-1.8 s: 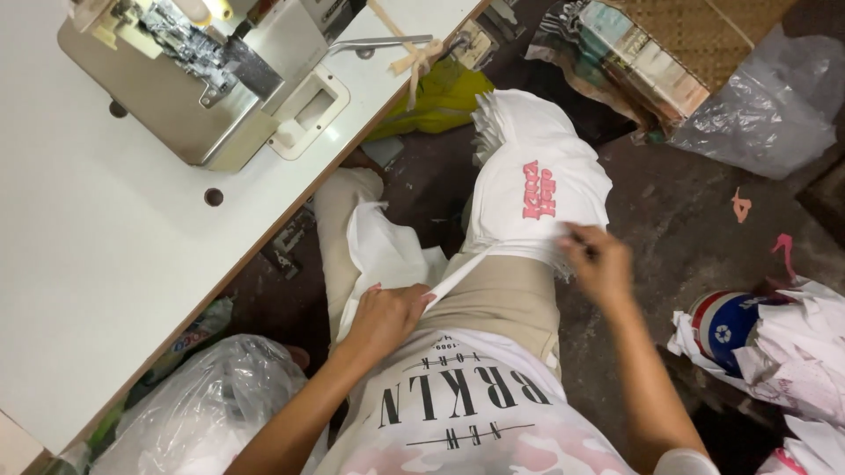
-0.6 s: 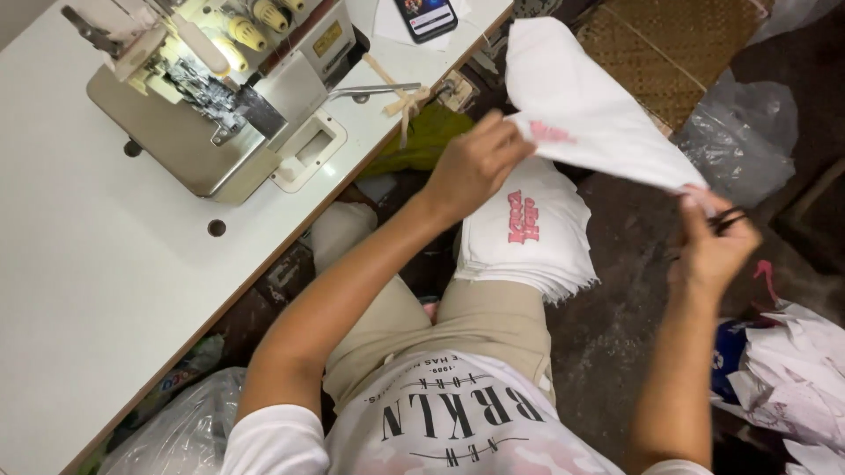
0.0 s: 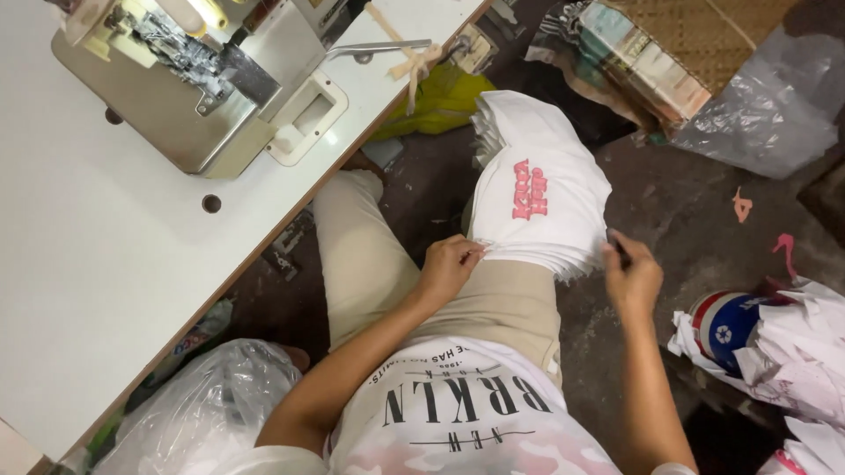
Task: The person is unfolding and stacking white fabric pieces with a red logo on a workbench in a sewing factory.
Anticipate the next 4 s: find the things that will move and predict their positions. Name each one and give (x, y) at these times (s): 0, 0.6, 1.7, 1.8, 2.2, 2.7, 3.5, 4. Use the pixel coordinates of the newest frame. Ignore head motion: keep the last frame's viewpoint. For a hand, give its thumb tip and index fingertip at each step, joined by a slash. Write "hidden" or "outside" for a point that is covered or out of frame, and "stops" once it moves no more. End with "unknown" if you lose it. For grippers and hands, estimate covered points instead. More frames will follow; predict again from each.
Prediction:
stack of white fabric pieces with red logo: (539, 187) (539, 187) (531, 191) (528, 191) (521, 189) outside (564, 200) outside
black thread snips: (619, 251) (505, 170) (427, 19) stops
left hand: (477, 253)/(483, 252) (440, 213)/(439, 202) (501, 211)/(459, 211) (503, 213)/(468, 217) (492, 193)/(469, 203) outside (529, 149)/(498, 150) outside
right hand: (607, 246)/(613, 233) (491, 180)/(492, 157) (586, 226)/(549, 251) (580, 233)/(546, 252) (578, 217)/(572, 223) outside (653, 238)/(650, 238) outside

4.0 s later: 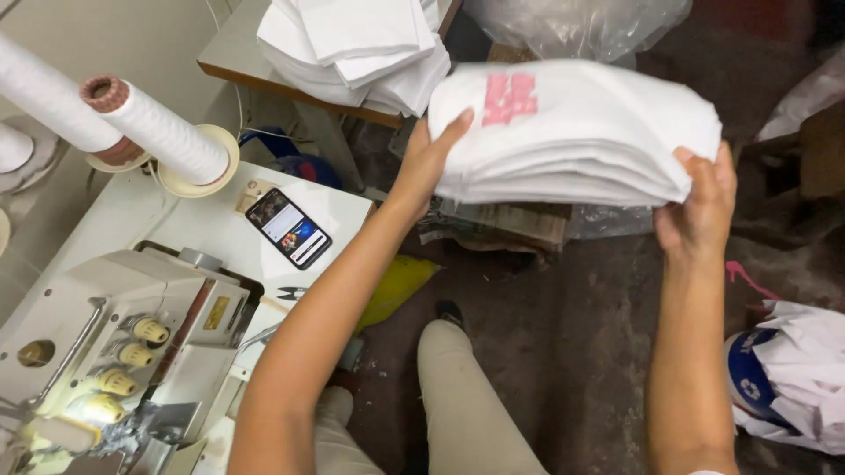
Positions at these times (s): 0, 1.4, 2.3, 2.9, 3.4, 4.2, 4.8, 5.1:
stack of white fabric pieces with red logo: (574, 129) (516, 171) stops
left hand: (477, 110)/(448, 116) (329, 439)/(307, 449) outside outside outside outside outside outside
right hand: (678, 150)/(691, 140) (390, 395)/(391, 352) (365, 410)/(359, 372) (363, 429)/(362, 375) (361, 402)/(381, 363) (352, 422)/(373, 368) (331, 436)/(353, 379) (348, 409)/(374, 363)

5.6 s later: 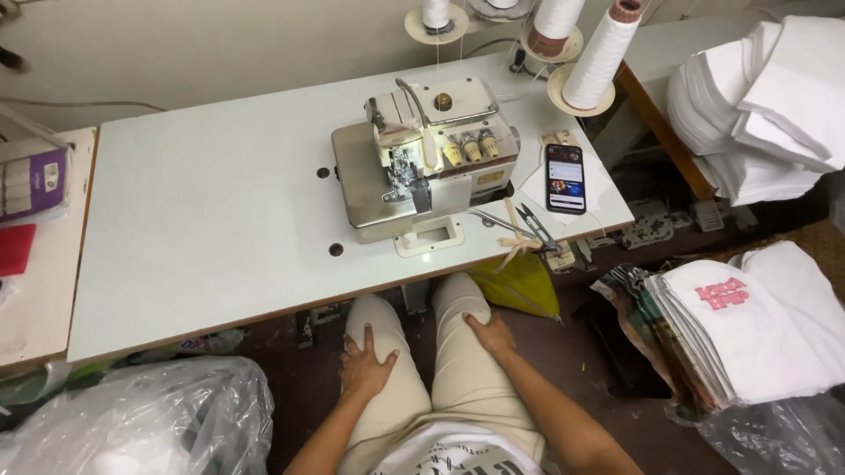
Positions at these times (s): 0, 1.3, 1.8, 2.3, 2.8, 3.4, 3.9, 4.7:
left hand: (396, 350)/(365, 325) (392, 309)/(369, 317) (389, 319)/(364, 309) (386, 319)/(361, 312) stops
right hand: (465, 313)/(494, 311) (436, 310)/(467, 288) (439, 309)/(473, 282) (445, 306)/(471, 283) (462, 331)/(475, 308) (459, 328)/(474, 308) (472, 328)/(480, 307) (547, 219)/(579, 201)

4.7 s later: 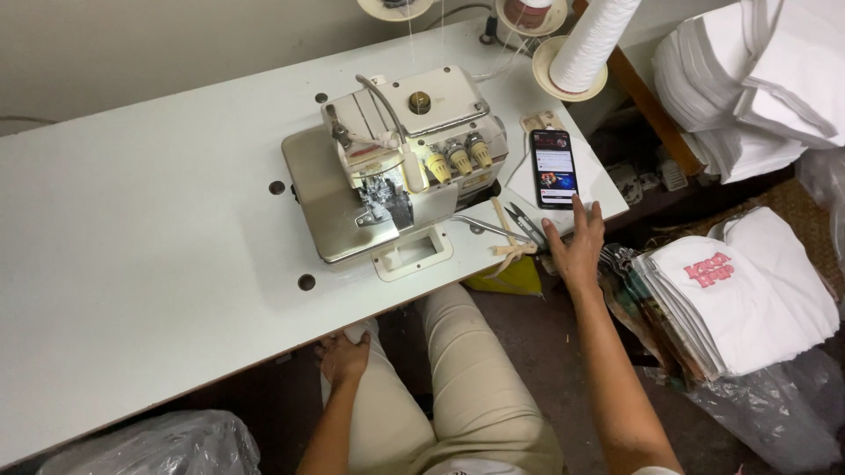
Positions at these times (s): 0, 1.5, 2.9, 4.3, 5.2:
right hand: (543, 221)/(576, 197) (532, 214)/(576, 176) (531, 202)/(574, 176) (520, 193)/(549, 167) (531, 181)/(569, 153)

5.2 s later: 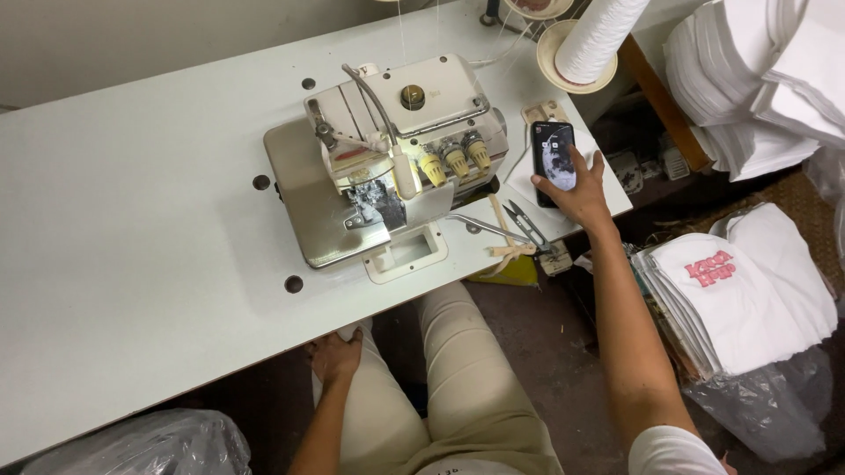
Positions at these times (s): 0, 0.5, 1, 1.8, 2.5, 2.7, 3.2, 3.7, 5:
right hand: (530, 179)/(570, 148) (537, 198)/(576, 157) (535, 212)/(576, 157) (534, 211)/(577, 158) (535, 212)/(577, 161) (534, 212)/(577, 161) (534, 213)/(575, 161) (522, 204)/(553, 161) (548, 222)/(560, 199)

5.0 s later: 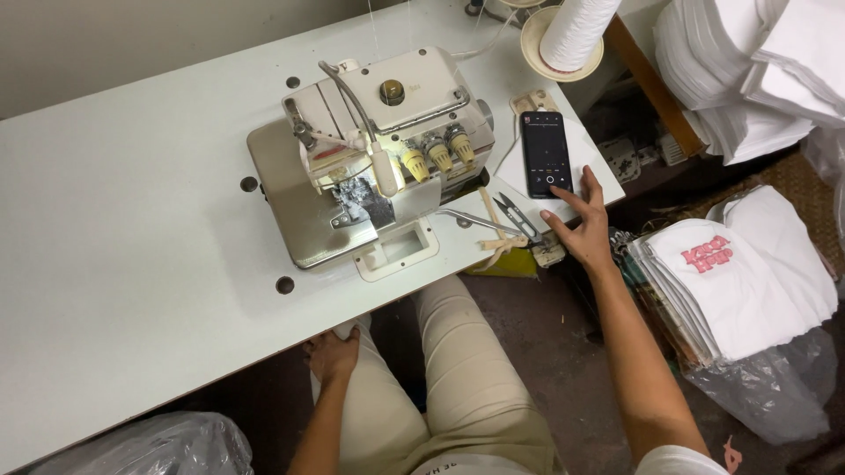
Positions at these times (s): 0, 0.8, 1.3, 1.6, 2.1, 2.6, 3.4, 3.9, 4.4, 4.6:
right hand: (539, 213)/(550, 189) (532, 215)/(544, 185) (531, 202)/(555, 168) (536, 172)/(564, 137) (521, 182)/(542, 143) (530, 174)/(562, 137) (518, 166)/(563, 124) (518, 162)/(558, 119) (512, 159)/(546, 124) (516, 154)/(558, 128)

